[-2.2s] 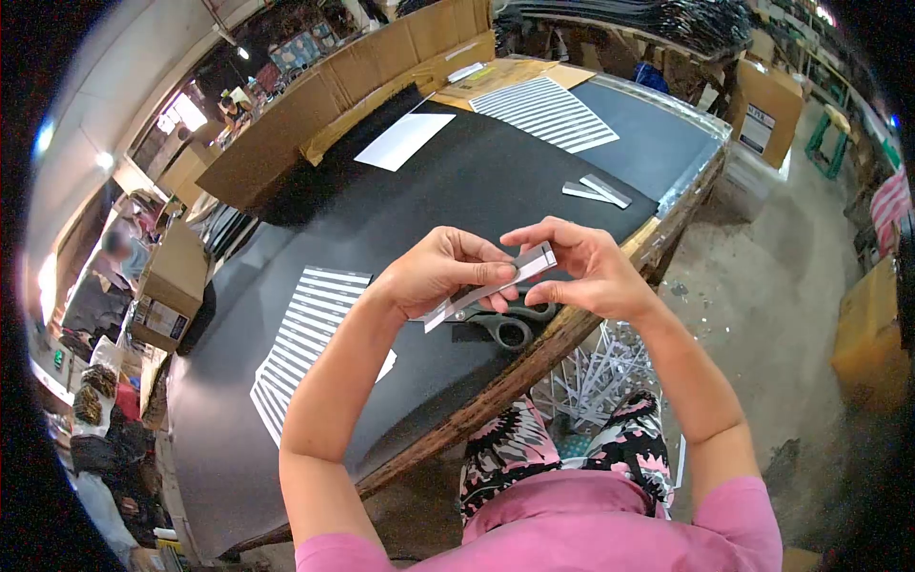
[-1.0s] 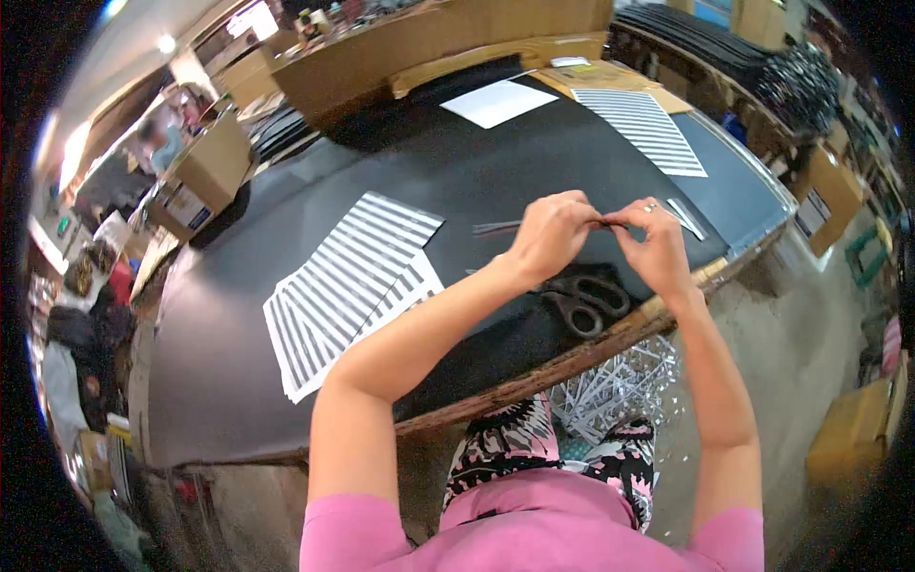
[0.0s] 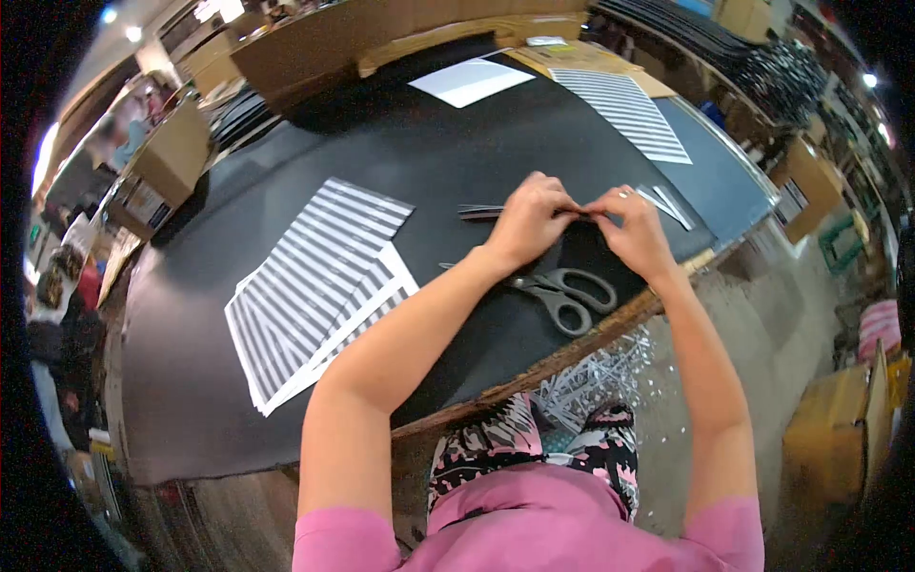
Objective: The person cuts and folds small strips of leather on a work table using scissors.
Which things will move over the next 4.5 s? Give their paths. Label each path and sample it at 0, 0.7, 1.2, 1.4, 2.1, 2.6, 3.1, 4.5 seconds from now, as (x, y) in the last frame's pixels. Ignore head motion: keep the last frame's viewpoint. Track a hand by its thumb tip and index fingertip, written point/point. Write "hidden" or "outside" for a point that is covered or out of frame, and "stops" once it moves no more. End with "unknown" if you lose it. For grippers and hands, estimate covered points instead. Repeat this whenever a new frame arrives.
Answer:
black-handled scissors: (546, 290) (546, 290) (539, 286) (575, 327) (672, 382) (671, 374) (674, 378) (729, 332)
bunch of grey-and-white strips: (529, 213) (539, 214) (537, 208) (561, 222) (617, 326) (618, 334) (618, 336) (630, 354)
left hand: (569, 216)/(574, 211) (573, 217)/(577, 206) (572, 208)/(572, 197) (587, 210)/(581, 206) (652, 314)/(643, 312) (655, 324)/(647, 324) (655, 330)/(647, 328) (662, 354)/(656, 346)
right hand: (601, 217)/(591, 209) (619, 224)/(632, 176) (574, 320)/(577, 277) (615, 354)/(618, 298) (651, 427)/(669, 393) (651, 417)/(668, 383) (652, 420)/(671, 388) (686, 358)/(708, 334)

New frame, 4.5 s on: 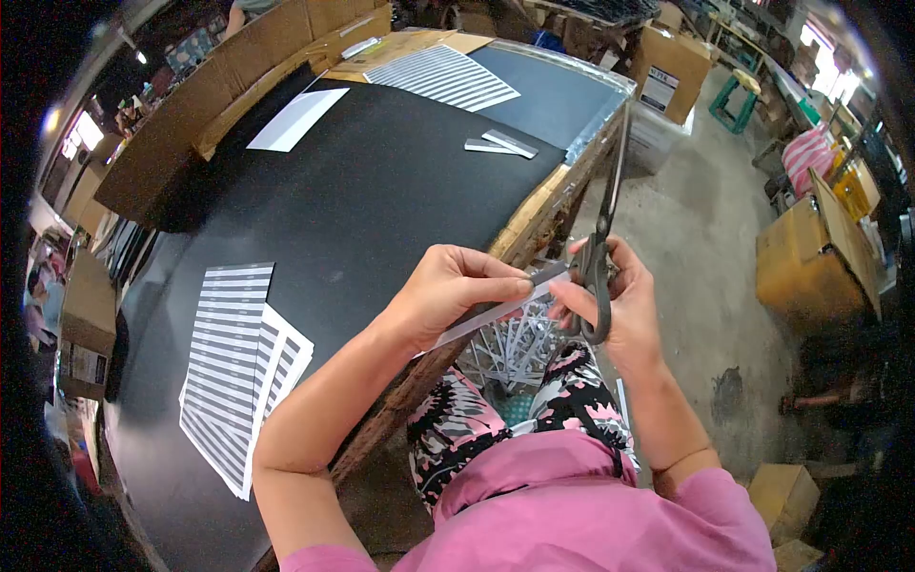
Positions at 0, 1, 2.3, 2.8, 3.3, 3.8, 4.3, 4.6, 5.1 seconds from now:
black-handled scissors: (602, 236) (573, 163) (593, 371) (544, 344) (539, 343) (462, 289) (419, 284) (415, 290) (376, 297)
bunch of grey-and-white strips: (493, 307) (487, 295) (466, 304) (479, 317) (478, 318) (404, 274) (370, 278) (356, 281) (325, 289)
left hand: (524, 292)/(522, 287) (481, 319)/(516, 278) (461, 316)/(491, 277) (473, 330)/(505, 293) (475, 325)/(509, 286) (402, 278)/(428, 243) (364, 275)/(389, 237) (324, 250)/(325, 242) (310, 267)/(323, 292)
right hand: (554, 285)/(574, 249) (552, 224)/(555, 180) (593, 428)/(592, 385) (546, 407)/(554, 371) (540, 401)/(549, 368) (461, 333)/(480, 325) (413, 308)/(440, 315) (407, 313)/(435, 322) (371, 321)/(398, 329)

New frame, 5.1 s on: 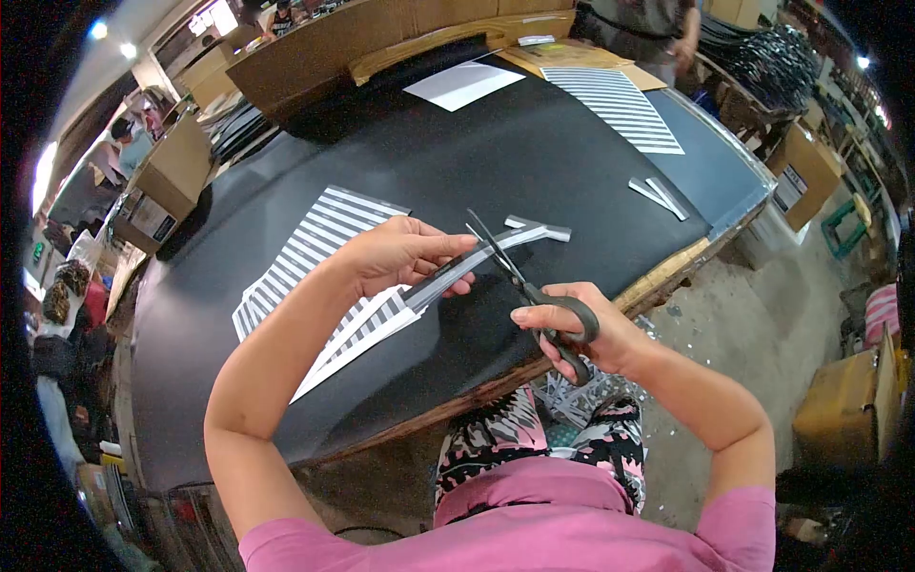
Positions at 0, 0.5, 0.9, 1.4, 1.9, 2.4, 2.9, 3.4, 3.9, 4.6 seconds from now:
black-handled scissors: (530, 293) (559, 294) (628, 275) (667, 244) (666, 246) (665, 233) (662, 247) (607, 215) (616, 219) (616, 219)
bunch of grey-and-white strips: (472, 262) (505, 250) (585, 227) (632, 204) (633, 208) (633, 202) (564, 185) (547, 257) (565, 266) (561, 271)
left hand: (470, 237)/(465, 262) (510, 237)/(509, 247) (589, 217)/(588, 227) (634, 196)/(633, 208) (633, 199)/(631, 211) (633, 200)/(631, 208) (600, 164)/(600, 173) (570, 268)/(566, 262) (567, 284)/(572, 248) (555, 289)/(559, 266)
right hand: (520, 313)/(533, 330) (542, 326)/(560, 326) (610, 299)/(627, 303) (648, 254)/(667, 271) (651, 254)/(670, 272) (649, 230)/(666, 254) (638, 255)/(663, 237) (626, 257)/(640, 226) (595, 276)/(587, 241) (583, 280)/(573, 252)

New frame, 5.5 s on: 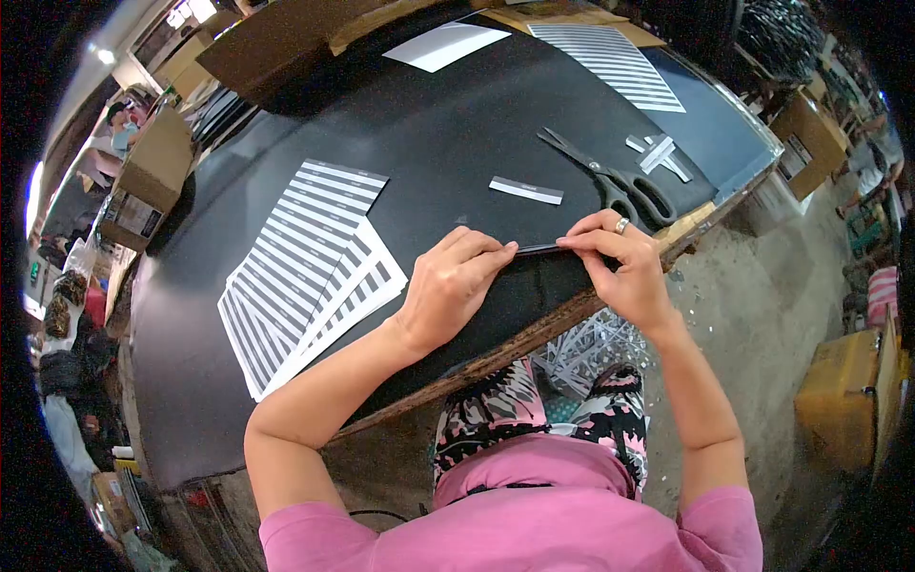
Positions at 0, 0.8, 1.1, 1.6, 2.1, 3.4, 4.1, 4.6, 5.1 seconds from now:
short grey-and-white strip: (526, 190) (526, 189) (520, 190) (525, 274) (523, 259) hidden hidden hidden hidden
left hand: (500, 264)/(512, 247) (502, 258)/(514, 244) (500, 260)/(515, 244) (501, 258)/(515, 241) (498, 260)/(516, 242) (503, 260)/(512, 244) (503, 261)/(513, 244) (518, 258)/(531, 243) (526, 263)/(527, 252)
right hand: (584, 251)/(568, 239) (554, 205)/(554, 176) (549, 197)/(550, 190) (567, 273)/(566, 265) (552, 258)/(560, 252) (551, 260)/(555, 253) (555, 251)/(543, 205) (563, 248)/(553, 219) (567, 249)/(556, 240)

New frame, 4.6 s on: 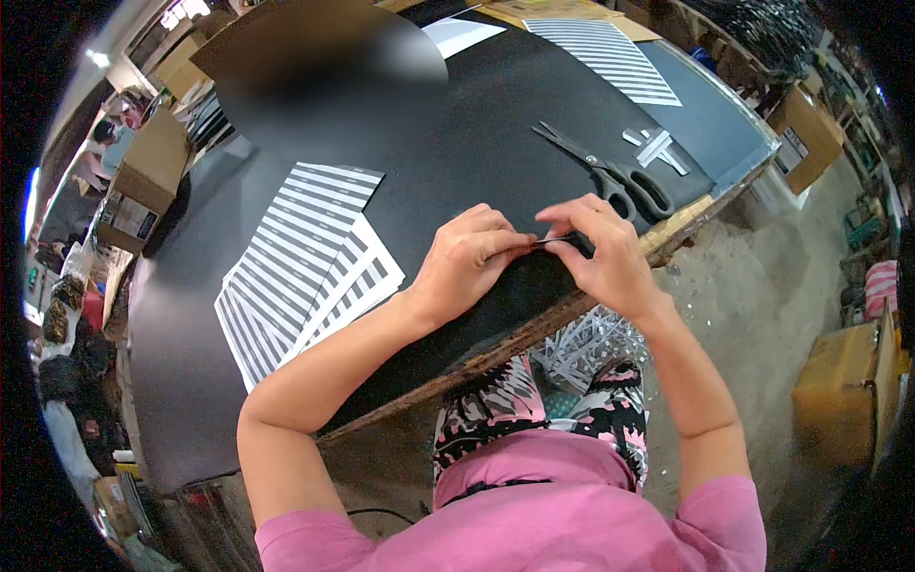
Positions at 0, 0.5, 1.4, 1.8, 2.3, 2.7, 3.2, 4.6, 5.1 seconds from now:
black-handled scissors: (606, 172) (606, 172) (606, 172) (602, 172) (629, 237) (654, 330) (613, 349) (622, 413) (616, 431)
bunch of grey-and-white strips: (543, 242) (542, 241) (543, 241) (532, 255) (543, 281) (549, 291) (554, 312) (570, 378) (571, 397)
left hand: (515, 252)/(529, 237) (523, 257)/(524, 246) (539, 246)/(541, 237) (539, 245)/(535, 249) (549, 268)/(551, 273) (558, 279)/(558, 281) (566, 296)/(565, 300) (590, 371)/(589, 367) (590, 390)/(589, 391)
right hand: (560, 242)/(550, 213) (564, 243)/(554, 233) (634, 176)/(624, 150) (621, 198)/(630, 155) (660, 277)/(658, 222) (636, 391)/(646, 338) (598, 408)/(606, 356) (598, 470)/(613, 415) (587, 485)/(603, 438)

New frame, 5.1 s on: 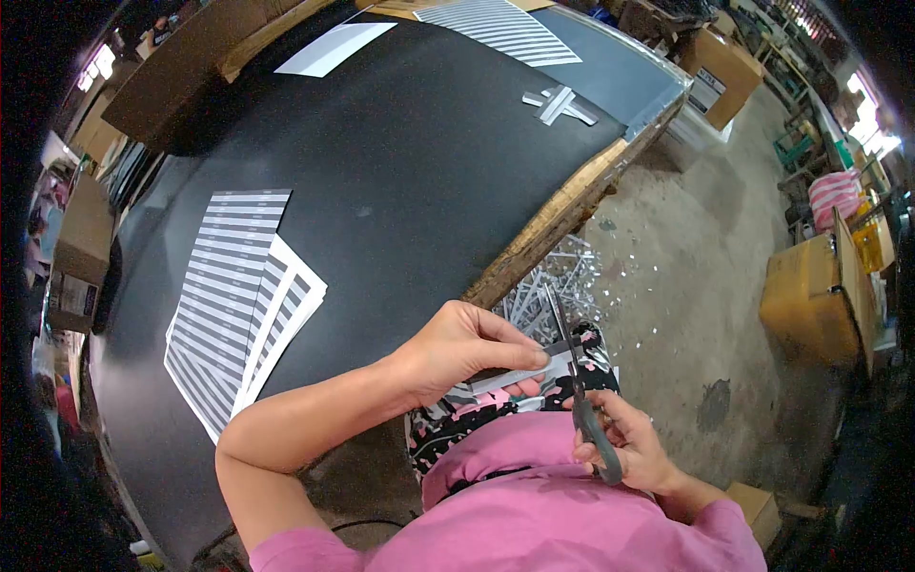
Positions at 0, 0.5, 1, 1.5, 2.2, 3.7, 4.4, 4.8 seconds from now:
black-handled scissors: (579, 393) (591, 373) (500, 146) (475, 145) (475, 145) (494, 144) (564, 290) (530, 320)
bunch of grey-and-white strips: (520, 369) (520, 369) (451, 244) (455, 229) (439, 191) (424, 246) (447, 298) (454, 308)
left hand: (538, 357)/(538, 358) (537, 359)/(538, 358) (459, 241)/(459, 237) (451, 238)/(451, 226) (432, 196)/(446, 168) (433, 209)/(443, 217) (472, 271)/(476, 284) (478, 288)/(486, 295)
right hand: (567, 455)/(570, 403) (572, 423)/(581, 373) (524, 162)/(542, 138) (478, 226)/(484, 207) (478, 232)/(504, 215) (520, 177)/(522, 133) (573, 346)/(562, 294) (538, 384)/(532, 322)

